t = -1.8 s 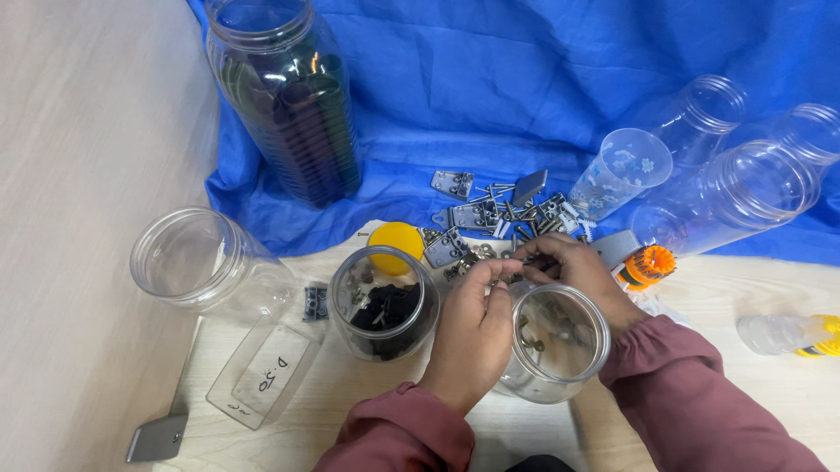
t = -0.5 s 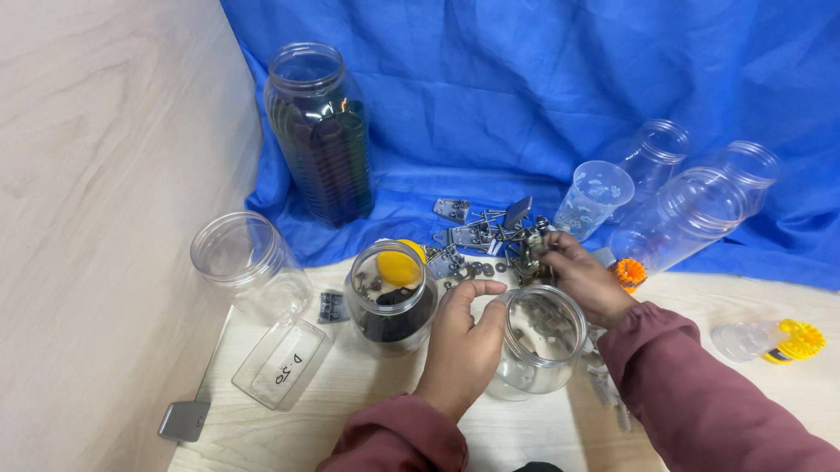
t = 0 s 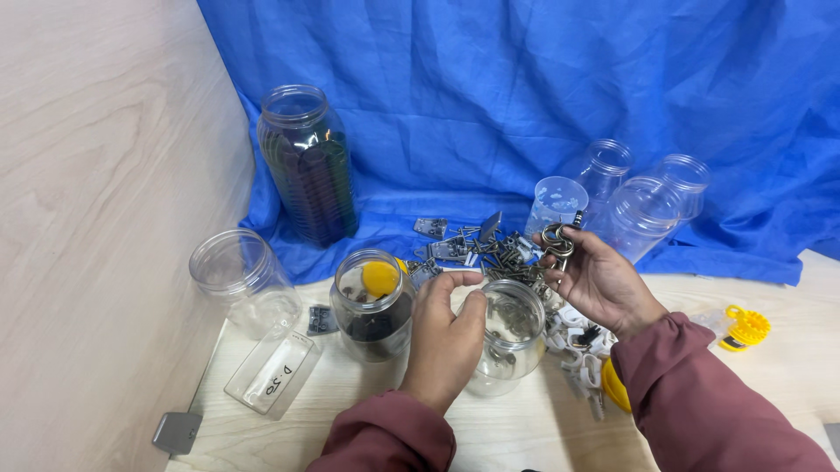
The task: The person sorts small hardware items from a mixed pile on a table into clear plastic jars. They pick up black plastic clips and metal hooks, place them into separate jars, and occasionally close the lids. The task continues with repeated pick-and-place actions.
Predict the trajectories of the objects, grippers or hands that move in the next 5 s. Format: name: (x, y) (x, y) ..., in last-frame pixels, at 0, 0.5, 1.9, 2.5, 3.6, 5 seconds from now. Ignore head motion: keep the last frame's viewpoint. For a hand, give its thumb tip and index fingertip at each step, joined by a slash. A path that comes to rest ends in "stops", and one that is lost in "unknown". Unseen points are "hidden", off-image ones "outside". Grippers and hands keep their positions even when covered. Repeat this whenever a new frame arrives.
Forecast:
bunch of brass-coloured metal hooks: (558, 244) (533, 231) (521, 278) (540, 301) (556, 293) (531, 253)
left hand: (478, 293)/(476, 281) (526, 247)/(514, 226) (507, 269)/(509, 264) (520, 293)/(522, 272) (554, 291)/(547, 281) (539, 255)/(525, 250)
right hand: (569, 227)/(548, 232) (543, 221)/(533, 229) (530, 270)/(513, 279) (545, 259)/(530, 265) (576, 294)/(549, 268) (546, 267)/(549, 258)

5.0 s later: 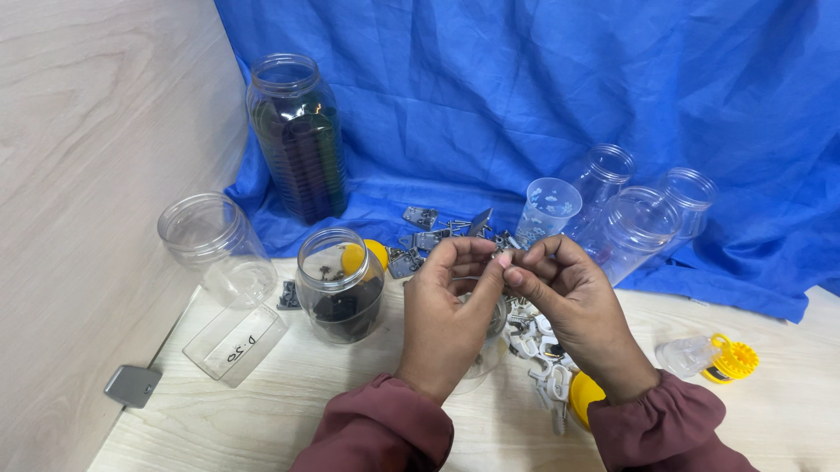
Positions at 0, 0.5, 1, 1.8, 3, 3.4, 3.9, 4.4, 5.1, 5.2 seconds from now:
bunch of brass-coloured metal hooks: (504, 256) (485, 265) (477, 278) hidden hidden hidden hidden (471, 356) stops
left hand: (506, 259)/(496, 252) (479, 267)/(476, 258) (466, 280)/(475, 270) (460, 277)/(466, 274) (458, 280)/(467, 271) (461, 285)/(471, 276) (452, 284)/(464, 242) (420, 296)/(430, 259) (417, 317)/(421, 274) (420, 319)/(424, 276)
right hand: (519, 272)/(525, 264) (496, 282)/(494, 262) (483, 296)/(484, 279) (478, 299)/(478, 292) (481, 293)/(485, 288) (484, 289)/(486, 288) (591, 240)/(587, 229) (527, 333)/(527, 292) (522, 357)/(529, 334) (527, 356)/(532, 329)

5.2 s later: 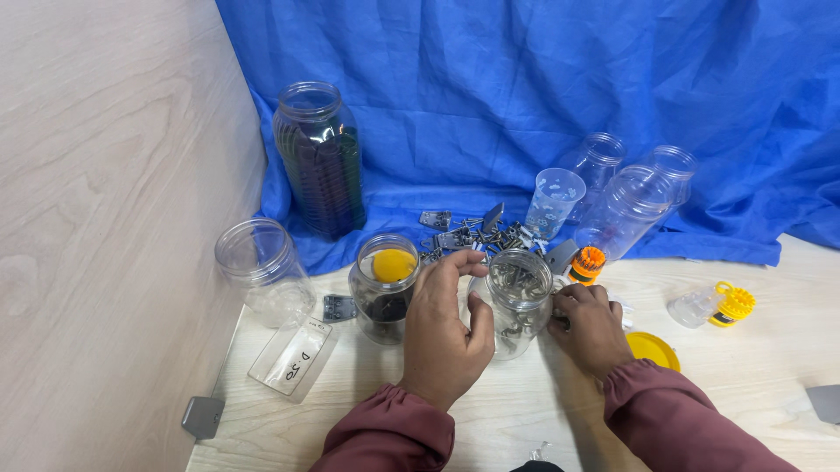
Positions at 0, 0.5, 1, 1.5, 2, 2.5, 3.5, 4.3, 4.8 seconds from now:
bunch of brass-coloured metal hooks: (559, 321) (552, 327) (550, 326) (566, 312) (576, 248) (536, 254) (517, 255) (518, 249) (515, 248)
left hand: (475, 297)/(475, 257) (485, 297)/(490, 260) (486, 290)/(491, 253) (478, 284)/(484, 251) (485, 283)/(493, 252) (518, 277)/(510, 250) (501, 276)/(503, 251) (499, 274)/(494, 243) (497, 272)/(490, 241)
right hand: (550, 330)/(550, 304) (543, 330)/(544, 307) (542, 325)/(541, 306) (555, 290)/(556, 279) (582, 256)/(584, 244) (548, 259)/(549, 245) (524, 279)/(523, 264) (521, 263)/(523, 253) (518, 259)/(519, 251)

